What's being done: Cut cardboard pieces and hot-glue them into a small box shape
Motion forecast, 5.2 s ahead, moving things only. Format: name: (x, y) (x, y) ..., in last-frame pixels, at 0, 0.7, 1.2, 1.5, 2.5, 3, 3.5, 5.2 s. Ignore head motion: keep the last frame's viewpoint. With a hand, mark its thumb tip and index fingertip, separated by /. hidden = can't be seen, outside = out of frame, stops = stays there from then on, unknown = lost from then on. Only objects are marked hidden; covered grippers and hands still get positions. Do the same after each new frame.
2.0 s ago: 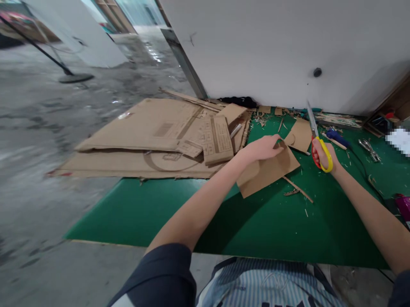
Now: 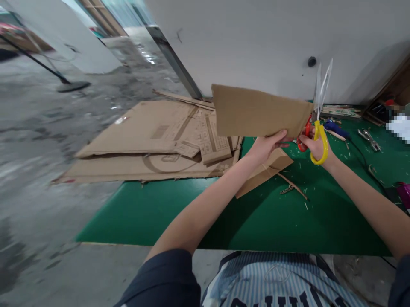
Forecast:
scissors with yellow and red handles: (317, 126) (300, 135) (299, 135) (300, 136) (304, 135) (307, 135) (309, 133) (297, 139)
cardboard rectangle with printed side: (259, 113) (243, 103) (242, 103) (243, 106) (252, 115) (255, 115) (260, 118) (238, 101)
left hand: (285, 129)/(286, 127) (273, 110)/(275, 111) (274, 111)/(274, 112) (277, 112)/(278, 114) (287, 121)/(287, 124) (289, 124)/(290, 125) (293, 128)/(292, 127) (271, 107)/(271, 110)
right hand: (296, 134)/(299, 135) (294, 139)/(291, 144) (293, 140)/(292, 145) (293, 138)/(297, 146) (298, 136)/(297, 146) (300, 135)/(299, 148) (302, 131)/(301, 145) (290, 141)/(290, 146)

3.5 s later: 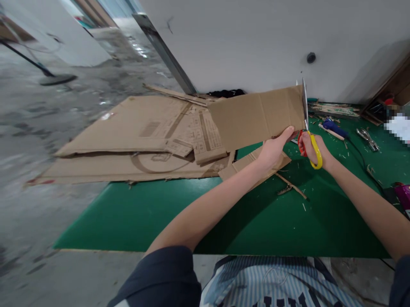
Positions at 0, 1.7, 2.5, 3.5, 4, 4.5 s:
scissors with yellow and red handles: (308, 133) (296, 138) (296, 138) (299, 139) stops
cardboard rectangle with printed side: (258, 116) (232, 98) (236, 100) (241, 104) (242, 106) (245, 107)
left hand: (292, 128)/(291, 127) (269, 105)/(269, 108) (270, 109)/(271, 111) (274, 109)/(275, 113) (276, 112)/(275, 115) (279, 113)/(279, 116)
right hand: (301, 131)/(300, 145) (289, 140)/(289, 146) (288, 141)/(290, 146) (292, 140)/(295, 149) (295, 143)/(291, 148) (296, 140)/(295, 152)

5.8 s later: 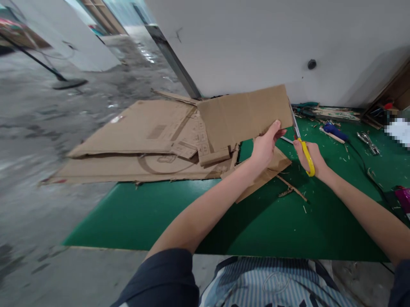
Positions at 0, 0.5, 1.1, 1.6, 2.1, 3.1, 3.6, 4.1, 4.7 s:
scissors with yellow and red handles: (300, 142) (312, 134) (313, 138) (316, 139) stops
plain cardboard rectangle: (265, 173) (265, 173) (265, 173) (265, 173) (265, 173) (259, 199) (245, 158) (286, 166) (286, 166)
cardboard rectangle with printed side: (247, 117) (257, 147) (266, 173) (259, 178) (260, 193) (280, 182) (243, 144) (244, 142) (250, 152)
thin cardboard strip: (292, 188) (292, 188) (292, 188) hidden hidden (295, 185) (282, 85) hidden hidden
slim metal utility knife: (287, 140) (287, 140) (287, 140) (287, 140) (287, 140) (287, 140) (287, 140) (284, 138) (289, 129)
right hand: (294, 140)/(300, 155) (305, 137)/(316, 144) (317, 142)/(325, 138) (286, 195)/(277, 187) (296, 197)/(288, 200) (309, 192)/(305, 193) (306, 97)/(305, 95) (288, 141)/(291, 137) (298, 141)/(297, 138)

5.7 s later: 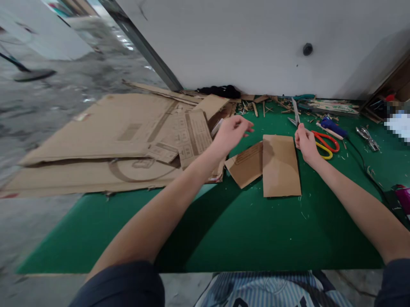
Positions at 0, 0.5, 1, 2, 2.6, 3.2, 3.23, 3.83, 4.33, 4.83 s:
plain cardboard rectangle: (281, 165) (281, 165) (282, 162) (269, 116) (286, 118) (294, 121) (296, 121) (299, 114) (297, 124) (298, 126)
cardboard rectangle with printed side: (247, 165) (247, 165) (251, 172) (257, 125) (252, 115) (256, 132) (258, 134) (256, 116) (256, 127) (257, 125)
slim metal utility knife: (296, 113) (294, 119) (292, 125) hidden hidden hidden hidden hidden hidden hidden

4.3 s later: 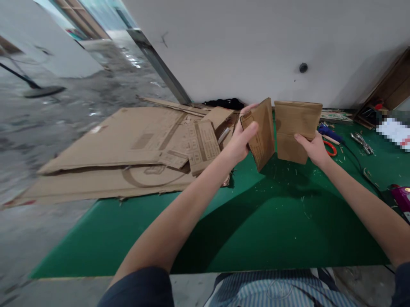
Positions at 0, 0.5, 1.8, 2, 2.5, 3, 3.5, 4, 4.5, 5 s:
plain cardboard rectangle: (296, 130) (297, 132) (283, 132) (286, 128) (289, 128) (291, 129) (291, 129) (291, 128) (302, 127) (312, 125)
cardboard rectangle with printed side: (260, 134) (260, 132) (263, 125) (264, 124) (258, 129) (257, 132) (257, 132) (258, 133) (279, 148) (288, 152)
left hand: (256, 122)/(263, 113) (240, 105)/(243, 115) unknown
right hand: (295, 135)/(294, 132) (294, 137)/(294, 135) (285, 141)/(284, 132) (289, 138)/(284, 127) (291, 147)/(284, 150) (293, 146)/(283, 147) stops

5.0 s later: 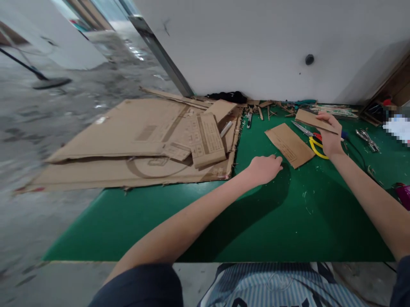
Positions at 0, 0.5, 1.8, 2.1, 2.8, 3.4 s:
plain cardboard rectangle: (316, 121) (311, 127) (260, 111) (270, 126) (275, 129) (261, 123)
cardboard rectangle with printed side: (290, 145) (290, 145) (278, 175) (282, 163) stops
blue hot glue gun: (343, 135) (343, 135) (343, 135) (343, 135) (335, 119) (320, 127)
left hand: (283, 169)/(277, 169) (277, 135)/(278, 115) (260, 127)/(257, 118) (265, 133)/(263, 126) (272, 136)/(268, 134) (252, 125)/(255, 124)
right hand: (314, 125)/(316, 118) (313, 129)/(313, 123) (286, 189)/(274, 168) (301, 148)/(297, 145) (334, 128)/(336, 116) (303, 142)/(303, 138)

